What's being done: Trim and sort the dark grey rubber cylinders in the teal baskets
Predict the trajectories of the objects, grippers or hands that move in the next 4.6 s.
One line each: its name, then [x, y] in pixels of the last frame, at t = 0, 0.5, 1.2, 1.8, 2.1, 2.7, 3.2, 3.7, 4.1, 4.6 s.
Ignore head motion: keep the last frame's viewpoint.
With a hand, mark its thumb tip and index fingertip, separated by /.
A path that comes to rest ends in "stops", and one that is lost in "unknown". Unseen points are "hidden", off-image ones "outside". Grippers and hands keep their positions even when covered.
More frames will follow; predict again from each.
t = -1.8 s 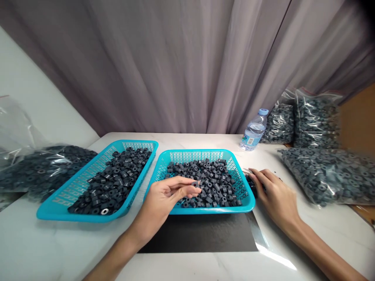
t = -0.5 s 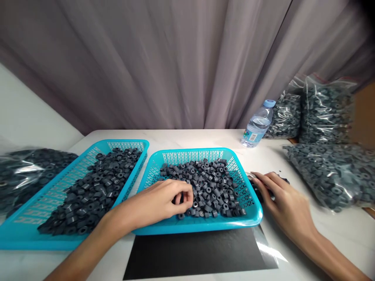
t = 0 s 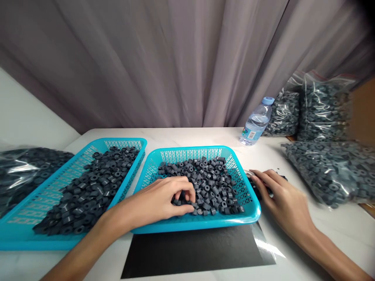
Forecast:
dark grey rubber cylinder: [191, 202] [200, 201] [202, 205] [161, 159] [124, 148] hidden hidden hidden hidden hidden
left hand: [193, 208]/[191, 206] [201, 209]/[199, 202] [206, 215]/[209, 206] [162, 169]/[165, 159] [132, 150]/[134, 147] [205, 215]/[201, 219] [203, 212]/[202, 217] [198, 201]/[197, 202] [209, 203]/[203, 204] [207, 210]/[207, 198]

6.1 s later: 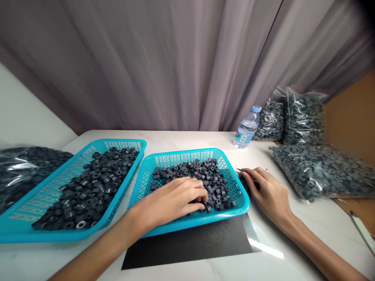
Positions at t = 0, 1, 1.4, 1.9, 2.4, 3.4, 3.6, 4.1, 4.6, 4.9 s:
small metal trimming snips: [241, 170] [241, 171] [241, 171] [240, 171] [241, 170] [244, 169] [242, 177] [257, 175] [246, 182] [246, 182]
dark grey rubber cylinder: [203, 202] [202, 185] [165, 161] [150, 151] hidden hidden hidden hidden hidden hidden
dark grey rubber cylinder: hidden hidden hidden hidden hidden [203, 166] [194, 182] [206, 183] [208, 180] [207, 178]
left hand: [208, 206]/[207, 209] [205, 189]/[205, 186] [165, 164]/[165, 164] [158, 154]/[158, 152] [213, 167]/[212, 169] [206, 168]/[203, 169] [198, 184]/[195, 185] [208, 186]/[210, 179] [209, 184]/[210, 176] [209, 182]/[209, 173]
right hand: [245, 176]/[243, 172] [245, 176]/[242, 173] [245, 176]/[242, 173] [244, 176]/[241, 172] [244, 174]/[240, 172] [251, 170]/[243, 171] [246, 174]/[242, 181] [249, 175]/[247, 177] [240, 184]/[236, 176] [239, 183]/[235, 178]

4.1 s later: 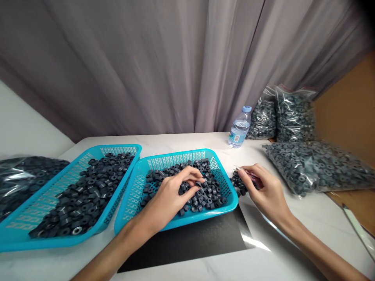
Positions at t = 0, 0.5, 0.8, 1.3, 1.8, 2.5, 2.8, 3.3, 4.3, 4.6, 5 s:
small metal trimming snips: [248, 174] [238, 182] [239, 182] [239, 182] [239, 182] [239, 180] [239, 179] [240, 173] stops
dark grey rubber cylinder: [199, 184] [200, 181] [199, 179] [204, 182] [205, 181] [115, 155] hidden hidden hidden hidden hidden
left hand: [200, 187]/[202, 181] [201, 185]/[202, 177] [201, 183]/[200, 174] [205, 177]/[212, 180] [207, 181]/[212, 176] [126, 154]/[123, 152] [203, 170]/[200, 175] [219, 168]/[214, 170] [224, 184]/[224, 177] [225, 185]/[225, 179] [226, 175]/[227, 174]
right hand: [241, 174]/[240, 176] [232, 183]/[229, 176] [232, 183]/[229, 178] [233, 183]/[230, 180] [234, 182]/[231, 180] [233, 183]/[232, 180] [234, 181]/[232, 179] [238, 175]/[236, 174] stops

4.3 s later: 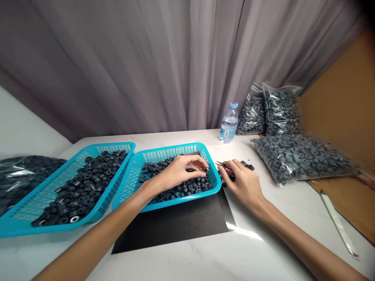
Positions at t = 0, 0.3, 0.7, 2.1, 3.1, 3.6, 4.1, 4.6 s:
dark grey rubber cylinder: [204, 170] [205, 172] [207, 165] [200, 160] [187, 176] [183, 175] [169, 177] [171, 178]
left hand: [207, 176]/[208, 170] [208, 177]/[209, 172] [210, 168]/[212, 167] [208, 163]/[206, 164] [188, 171]/[193, 173] [187, 169]/[190, 175] [177, 169]/[181, 174] [178, 170]/[183, 176]

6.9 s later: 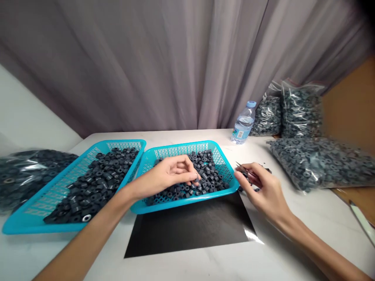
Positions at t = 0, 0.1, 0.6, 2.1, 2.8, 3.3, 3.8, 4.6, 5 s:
small metal trimming snips: [246, 171] [247, 178] [238, 187] [246, 170] [243, 178] [245, 176] [239, 182] [246, 185] [250, 174]
dark grey rubber cylinder: [196, 177] [209, 181] [219, 185] [217, 177] [216, 182] [191, 161] [132, 148] hidden hidden
dark grey rubber cylinder: hidden hidden [224, 186] [235, 178] [230, 181] [234, 178] [229, 183] [227, 183] [217, 173]
left hand: [199, 176]/[193, 176] [209, 179]/[204, 180] [222, 190]/[219, 185] [217, 174]/[223, 176] [223, 189]/[221, 180] [192, 166]/[192, 163] [132, 149]/[133, 147] [228, 186]/[227, 185] [216, 169]/[221, 168]
right hand: [237, 175]/[239, 174] [234, 181]/[236, 181] [226, 188]/[223, 186] [236, 173]/[238, 181] [233, 180]/[232, 176] [235, 178]/[235, 176] [229, 184]/[230, 181] [236, 186]/[234, 189] [241, 171]/[240, 179]

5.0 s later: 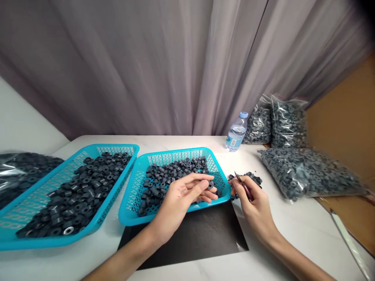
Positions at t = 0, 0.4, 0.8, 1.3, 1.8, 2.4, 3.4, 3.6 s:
small metal trimming snips: [243, 185] [237, 191] [231, 191] stops
dark grey rubber cylinder: [211, 184] [206, 184] [205, 184] [108, 153] hidden hidden hidden hidden
dark grey rubber cylinder: hidden hidden hidden hidden hidden [160, 171] [172, 175] [174, 175]
left hand: [210, 181]/[215, 179] [209, 186]/[208, 180] [208, 190]/[208, 180] [114, 156]/[116, 155] [155, 164]/[158, 163] [163, 173]/[160, 175] [173, 174]/[173, 173] [176, 180]/[176, 173]
right hand: [234, 182]/[232, 190] [228, 189]/[226, 192] [230, 193]/[225, 191] [230, 193]/[225, 190] [230, 195]/[225, 192] stops

